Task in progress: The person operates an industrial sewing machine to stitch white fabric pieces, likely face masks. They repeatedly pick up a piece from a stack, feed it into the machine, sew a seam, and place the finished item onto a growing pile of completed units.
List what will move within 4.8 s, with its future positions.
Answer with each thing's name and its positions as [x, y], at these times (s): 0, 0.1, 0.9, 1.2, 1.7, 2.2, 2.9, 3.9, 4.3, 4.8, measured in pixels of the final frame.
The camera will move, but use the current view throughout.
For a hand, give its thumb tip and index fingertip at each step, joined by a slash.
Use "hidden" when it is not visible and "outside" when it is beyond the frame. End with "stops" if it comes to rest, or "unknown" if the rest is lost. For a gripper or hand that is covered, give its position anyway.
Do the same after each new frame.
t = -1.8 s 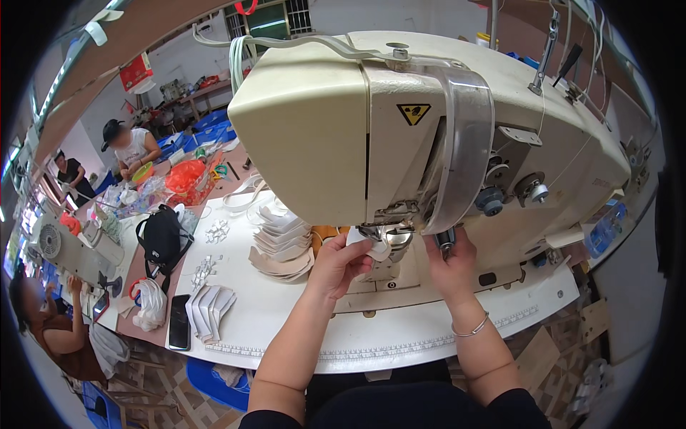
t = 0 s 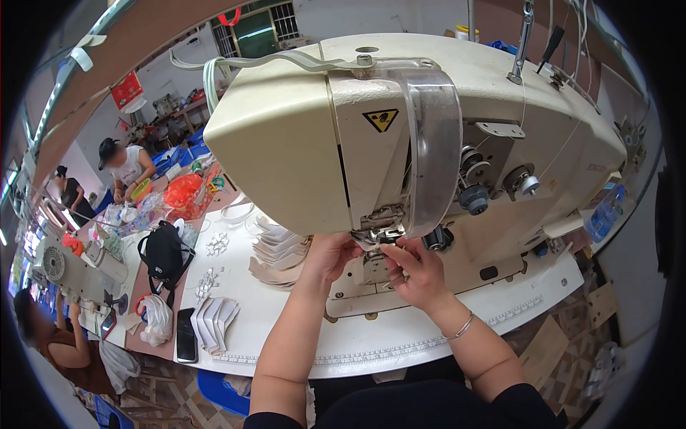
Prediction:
white fabric piece: [364, 243] [364, 244] [352, 250] [357, 250] [369, 256] [369, 255] [345, 243] [181, 308] stops
white fabric piece: hidden hidden hidden hidden hidden hidden hidden hidden [282, 273] [359, 293]
green-handled thread snips: [405, 276] [405, 275] [407, 276] [403, 284] [400, 292] [401, 289] [412, 291] [398, 309] [406, 309] [402, 280]
left hand: [352, 227]/[357, 222] [353, 226]/[358, 222] [336, 240]/[337, 237] [352, 240]/[349, 227] [360, 281]/[371, 269] [355, 270]/[369, 262] [350, 245]/[349, 237] [266, 300]/[256, 293] [293, 287]/[291, 284] [349, 301]/[342, 282]
right hand: [393, 259]/[386, 248] [393, 259]/[387, 248] [393, 265]/[389, 248] [381, 275]/[385, 265] [383, 269]/[381, 276] [385, 262]/[379, 269] [397, 274]/[389, 280] [381, 295]/[378, 299] [386, 303]/[383, 305] [381, 286]/[380, 286]

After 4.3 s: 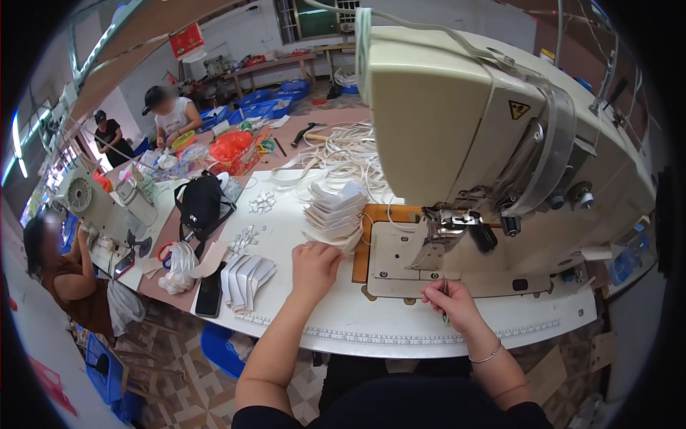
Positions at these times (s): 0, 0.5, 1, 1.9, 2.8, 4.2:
white fabric piece: [330, 242] [408, 274] [418, 257] [415, 245] [427, 240] [403, 226]
green-handled thread snips: [445, 300] [450, 270] [458, 268] [453, 268] [453, 273] [455, 295]
left hand: [338, 258]/[337, 255] [399, 280]/[394, 261] [411, 261]/[409, 239] [406, 247]/[400, 218] [411, 247]/[430, 241] [411, 218]/[411, 207]
right hand: [429, 290]/[423, 292] [431, 272]/[428, 272] [443, 254]/[440, 256] [439, 248]/[434, 254] [443, 251]/[435, 254] [445, 277]/[439, 280]

